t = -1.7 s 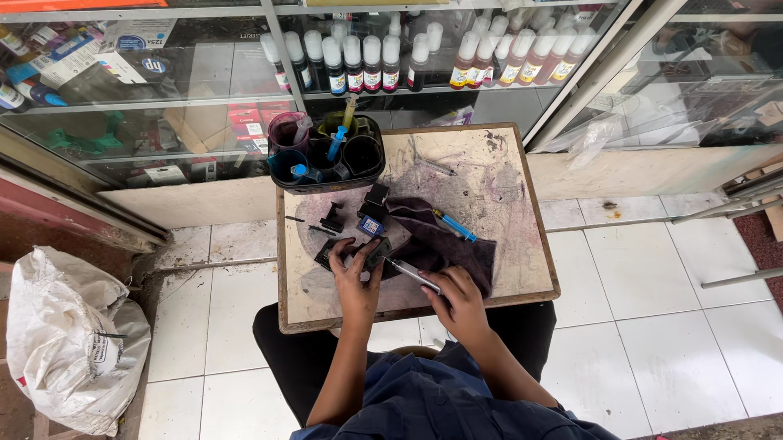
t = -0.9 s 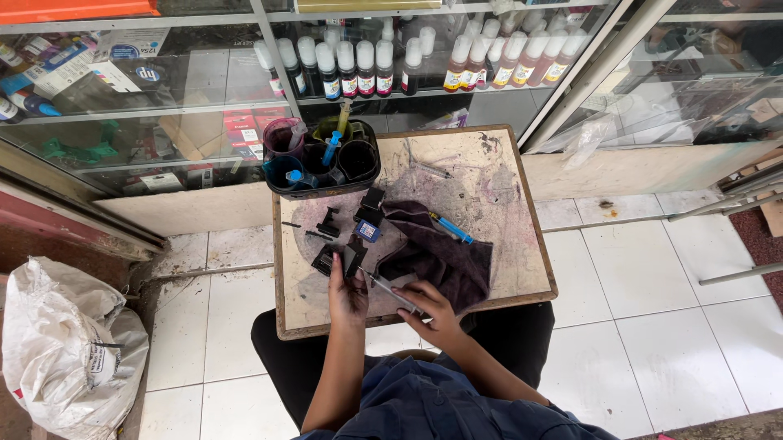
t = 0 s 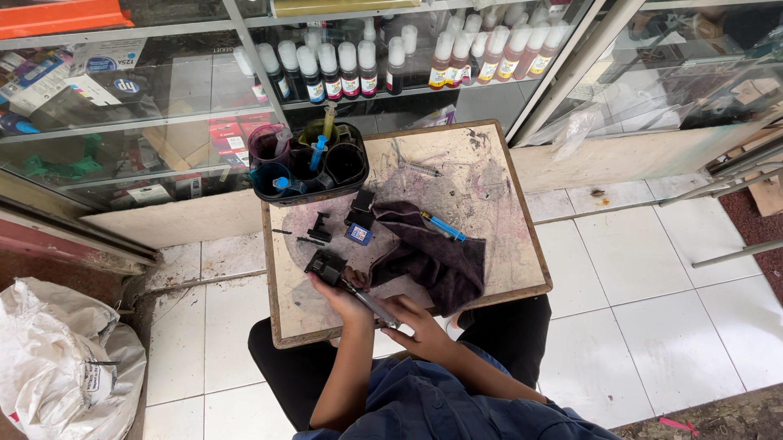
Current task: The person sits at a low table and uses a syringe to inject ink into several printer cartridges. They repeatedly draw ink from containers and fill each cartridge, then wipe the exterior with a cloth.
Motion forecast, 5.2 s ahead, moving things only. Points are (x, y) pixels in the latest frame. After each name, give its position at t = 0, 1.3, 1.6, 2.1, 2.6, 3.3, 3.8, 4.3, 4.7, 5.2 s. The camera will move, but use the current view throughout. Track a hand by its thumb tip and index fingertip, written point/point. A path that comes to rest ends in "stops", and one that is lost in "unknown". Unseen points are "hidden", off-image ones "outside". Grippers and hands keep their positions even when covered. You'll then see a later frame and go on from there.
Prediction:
black ink cartridge: (328, 270) (300, 274) (294, 277) (291, 281) (289, 281) (323, 264) (329, 262) (337, 258) (340, 259) (313, 265)
large clear syringe: (374, 307) (362, 315) (359, 314) (360, 317) (362, 319) (359, 325) (362, 323) (368, 316) (370, 315) (426, 232)
left hand: (310, 277)/(352, 288) (274, 282)/(321, 293) (271, 288)/(316, 292) (268, 292)/(308, 290) (268, 292)/(308, 294) (303, 263)/(331, 274) (309, 260)/(337, 281) (314, 255)/(348, 269) (321, 257)/(368, 266) (292, 270)/(332, 262)
right hand: (383, 331)/(376, 300) (392, 343)/(372, 314) (393, 339)/(367, 311) (391, 340)/(364, 311) (385, 340)/(363, 309) (383, 385)/(357, 338) (384, 384)/(359, 337) (393, 381)/(362, 332) (397, 382)/(365, 331) (463, 243)/(422, 228)

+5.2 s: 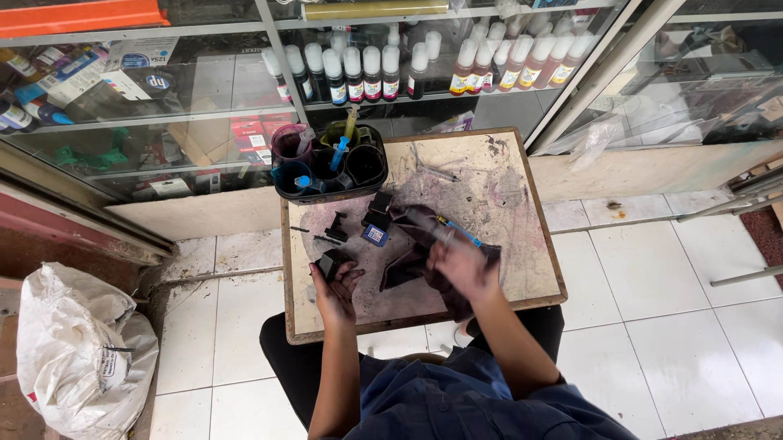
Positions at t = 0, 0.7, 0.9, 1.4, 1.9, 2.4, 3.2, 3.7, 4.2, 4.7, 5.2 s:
black ink cartridge: (330, 264) (337, 267) (336, 267) (337, 266) (336, 269) (343, 265) (353, 245) (363, 244) stops
large clear syringe: (445, 237) (397, 160) (392, 158) (392, 163) (395, 177) (427, 221) (418, 273) stops
left hand: (310, 268)/(349, 263) (314, 274)/(352, 274) (314, 274)/(350, 274) (314, 274)/(352, 276) (314, 275)/(354, 279) (321, 267)/(360, 272) (331, 246)/(368, 244) (338, 247)/(376, 245) stops
right hand: (482, 249)/(441, 233) (405, 145)/(391, 149) (397, 147)/(390, 149) (393, 153)/(395, 152) (401, 173)/(400, 168) (436, 242)/(436, 213) (426, 281)/(422, 267) (418, 280)/(414, 267) stops

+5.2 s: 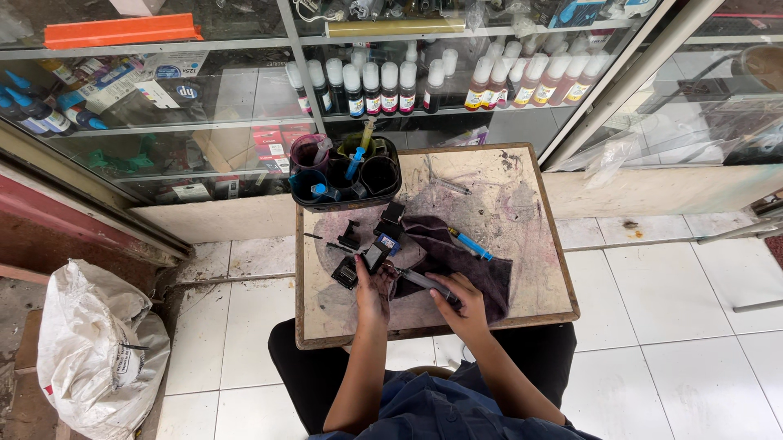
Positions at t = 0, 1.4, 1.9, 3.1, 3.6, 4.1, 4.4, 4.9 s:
black ink cartridge: (376, 254) (375, 256) (370, 260) (344, 266) (334, 262) stops
large clear syringe: (427, 284) (420, 289) (414, 292) (390, 310) (385, 315) stops
left hand: (352, 257)/(387, 259) (361, 261)/(377, 273) (358, 269)/(359, 272) (324, 269)/(357, 276) (314, 265)/(348, 278) (311, 268)/(346, 280) (311, 271)/(343, 281) (310, 268)/(340, 275)
right hand: (432, 289)/(426, 277) (426, 299)/(416, 293) (419, 302)/(409, 295) (400, 328)/(400, 309) (397, 335)/(389, 309) (406, 340)/(389, 305) stops

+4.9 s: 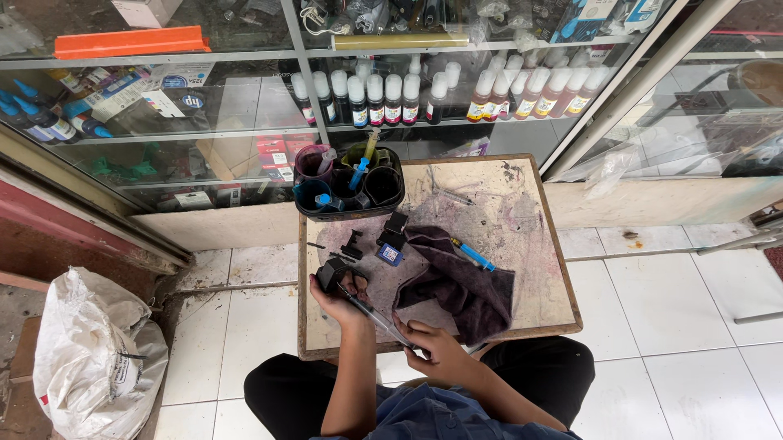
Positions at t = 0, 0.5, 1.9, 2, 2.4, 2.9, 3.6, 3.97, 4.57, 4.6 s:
black ink cartridge: (332, 275) (331, 277) (344, 274) (342, 275) (344, 274) (349, 274) (355, 241) (363, 243) (376, 245) (376, 244)
large clear syringe: (385, 324) (387, 326) (417, 190) (414, 188) (410, 185) (411, 189) (422, 242) (429, 262) (431, 270) (431, 270)
left hand: (312, 278)/(341, 285) (312, 279)/(342, 288) (324, 279)/(350, 267) (322, 282)/(349, 269) (324, 279)/(349, 268) (330, 277)/(354, 268) (342, 245)/(359, 231) (345, 244)/(370, 229) (358, 245)/(379, 230) (358, 245)/(380, 231)
right hand: (407, 350)/(389, 317) (404, 350)/(392, 317) (441, 181)/(420, 183) (436, 177)/(417, 179) (425, 177)/(416, 179) (421, 181)/(417, 183) (449, 236)/(433, 234) (436, 270)/(439, 260) (437, 279)/(441, 271) (437, 279)/(439, 272)

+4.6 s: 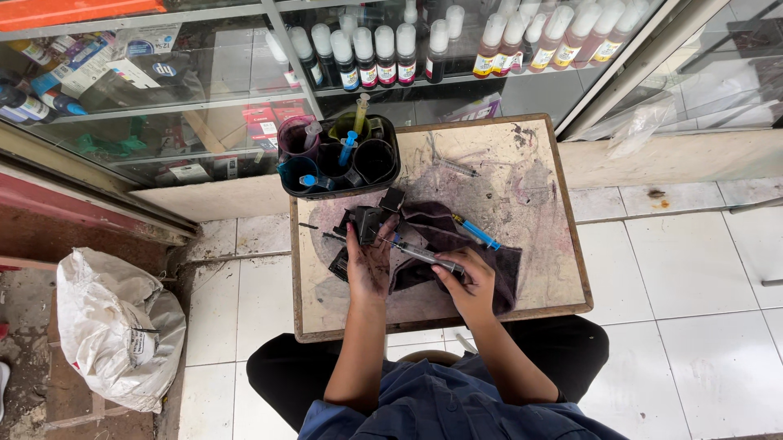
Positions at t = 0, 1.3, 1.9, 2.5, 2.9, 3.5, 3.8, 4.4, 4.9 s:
black ink cartridge: (369, 225) (329, 256) (319, 265) (323, 263) stops
large clear syringe: (427, 255) (374, 295) stops
left hand: (349, 227)/(374, 209) (312, 269)/(353, 273) (306, 278)/(343, 277) (308, 276)/(347, 276) (309, 268)/(350, 280) (311, 264)/(351, 278) (303, 264)/(347, 277) (303, 266)/(334, 272) (305, 264)/(343, 280)
right hand: (434, 265)/(436, 257) (392, 322)/(390, 294) (390, 323)/(391, 305) (391, 322)/(391, 306) (391, 321)/(391, 308) (393, 324)/(391, 306) (396, 333)/(384, 312) stops

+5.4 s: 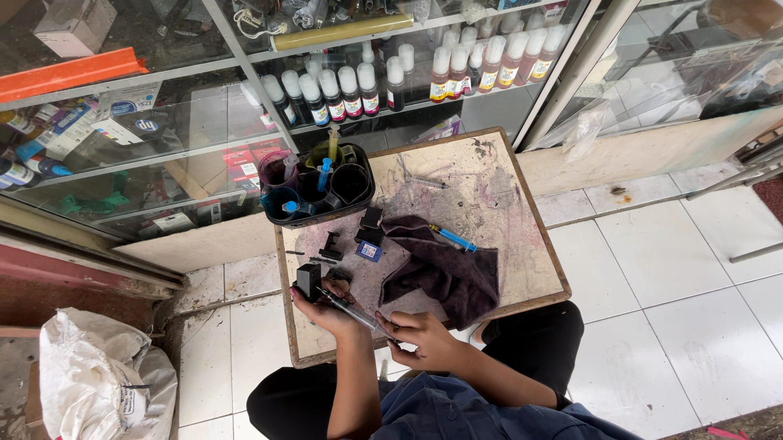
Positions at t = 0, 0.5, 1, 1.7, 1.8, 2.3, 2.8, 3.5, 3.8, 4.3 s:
black ink cartridge: (308, 281) (309, 281) (308, 280) (310, 275) (310, 274) (317, 264) (346, 239) (308, 273) (322, 279) (330, 279)
large clear syringe: (358, 315) (358, 314) (358, 313) (360, 310) (360, 309) (367, 300) (376, 288) (409, 197) (389, 180) (381, 177)
left hand: (292, 291)/(328, 298) (291, 291)/(326, 295) (291, 291)/(325, 292) (293, 287)/(326, 290) (292, 285)/(326, 289) (290, 277)/(334, 280) (315, 243)/(370, 254) (290, 279)/(317, 265) (301, 284)/(332, 273) (310, 281)/(341, 272)
right hand: (391, 340)/(374, 321) (390, 339)/(373, 318) (389, 337)/(373, 316) (392, 337)/(374, 317) (391, 337)/(374, 316) (393, 325)/(382, 309) (393, 338)/(385, 299) (447, 197)/(422, 186) (409, 170)/(392, 169) (394, 165)/(387, 166)

